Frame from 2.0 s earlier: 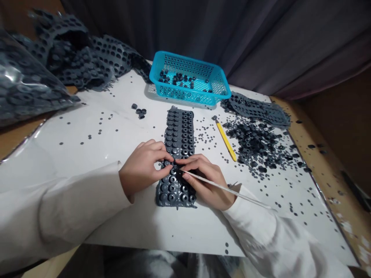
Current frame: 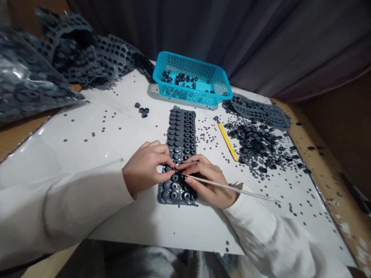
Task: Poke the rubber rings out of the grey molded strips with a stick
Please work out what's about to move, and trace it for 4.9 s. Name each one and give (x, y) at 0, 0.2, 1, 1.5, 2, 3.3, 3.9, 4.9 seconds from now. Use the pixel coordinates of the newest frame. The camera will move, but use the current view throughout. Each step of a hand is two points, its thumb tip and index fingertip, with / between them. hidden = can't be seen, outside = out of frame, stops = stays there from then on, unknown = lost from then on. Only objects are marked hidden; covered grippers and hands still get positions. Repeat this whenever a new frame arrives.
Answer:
thin pale stick: (232, 188) (230, 187) (216, 201) (215, 203) (243, 182) (225, 201) (213, 206) (213, 196)
left hand: (172, 168)/(173, 169) (172, 168)/(173, 170) (173, 167)/(172, 170) (173, 167)/(172, 170) (171, 168)/(173, 168) (171, 167)/(173, 170) (172, 167)/(173, 170) (176, 192)/(184, 187)
right hand: (187, 178)/(183, 177) (187, 178)/(183, 176) (185, 182)/(181, 181) (184, 178)/(181, 178) (201, 161)/(199, 160) (184, 179)/(181, 178) (182, 180)/(179, 181) (184, 164)/(179, 165)

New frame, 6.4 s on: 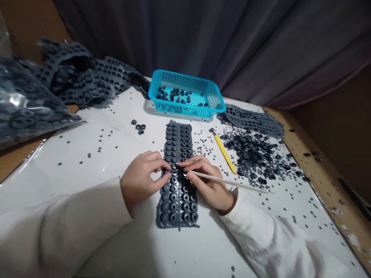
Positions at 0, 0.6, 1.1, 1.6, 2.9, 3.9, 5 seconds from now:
thin pale stick: (227, 181) (224, 192) (236, 186) (224, 188) (223, 197) (218, 210) (230, 184)
right hand: (188, 174)/(186, 173) (184, 180)/(182, 180) (201, 161)/(199, 162) (183, 180)/(182, 180) (187, 176)/(185, 177) (182, 181)/(179, 183) (189, 173)/(190, 173)

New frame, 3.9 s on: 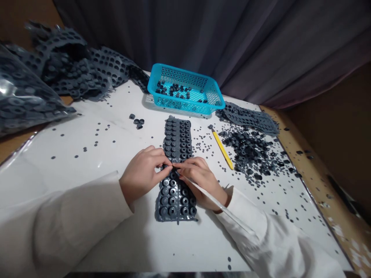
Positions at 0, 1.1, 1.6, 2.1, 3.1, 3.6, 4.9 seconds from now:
thin pale stick: (217, 203) (229, 178) (220, 198) (215, 203) (211, 202) (221, 191) (221, 196)
right hand: (181, 175)/(178, 177) (189, 168)/(189, 168) (181, 176)/(181, 177) (181, 177)/(179, 179) (181, 176)/(180, 178) (183, 176)/(183, 176) (189, 168)/(186, 169)

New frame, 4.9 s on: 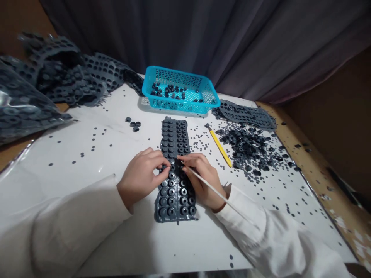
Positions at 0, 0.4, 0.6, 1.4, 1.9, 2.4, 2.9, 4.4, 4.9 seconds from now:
thin pale stick: (219, 194) (226, 175) (218, 182) (209, 201) (219, 171) (209, 178) (216, 164) (218, 181) (212, 187)
left hand: (167, 165)/(168, 169) (167, 167)/(170, 166) (168, 170)/(170, 172) (168, 177)/(172, 176) (167, 177)/(174, 174) (167, 176)/(174, 174) (167, 177)/(174, 174) (169, 159)/(169, 163) (169, 159)/(170, 163)
right hand: (187, 167)/(183, 169) (188, 163)/(188, 163) (182, 170)/(180, 171) (177, 171)/(173, 171) (186, 155)/(184, 153) (179, 164)/(177, 163) (194, 142)/(190, 141) (179, 167)/(178, 167) (177, 170)/(177, 169)

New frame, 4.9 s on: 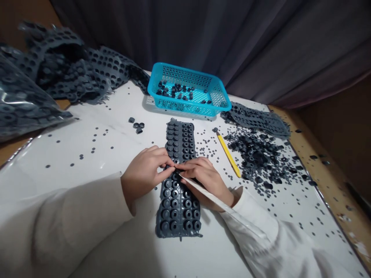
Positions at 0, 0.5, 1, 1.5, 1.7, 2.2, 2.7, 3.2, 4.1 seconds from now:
thin pale stick: (220, 203) (227, 191) (217, 180) (207, 192) (212, 180) (216, 165) (207, 169) (212, 158) (208, 164)
right hand: (182, 180)/(182, 179) (191, 167)/(190, 168) (184, 165)/(181, 164) (179, 164)/(177, 164) (185, 153)/(181, 152) (182, 156)/(181, 156) (180, 151)/(178, 150) (180, 150)/(179, 150) (184, 141)/(183, 142)

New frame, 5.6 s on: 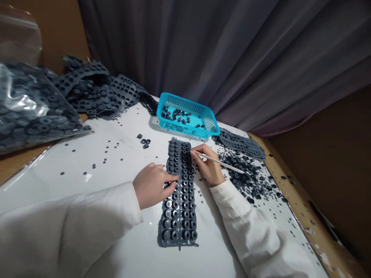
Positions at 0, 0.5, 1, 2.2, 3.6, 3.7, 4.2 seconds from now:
thin pale stick: (217, 161) (201, 166) (206, 157) (200, 153) (204, 151) (212, 152) (232, 157)
left hand: (175, 182)/(180, 180) (174, 182)/(179, 179) (175, 182)/(180, 179) (175, 183)/(180, 180) (175, 183)/(180, 180) (175, 183)/(180, 180) (171, 149)/(172, 145)
right hand: (193, 152)/(192, 153) (181, 155)/(179, 155) (184, 149)/(183, 149) (181, 146)/(179, 146) (186, 140)/(184, 140) (192, 142)/(190, 141) (206, 149)/(206, 149)

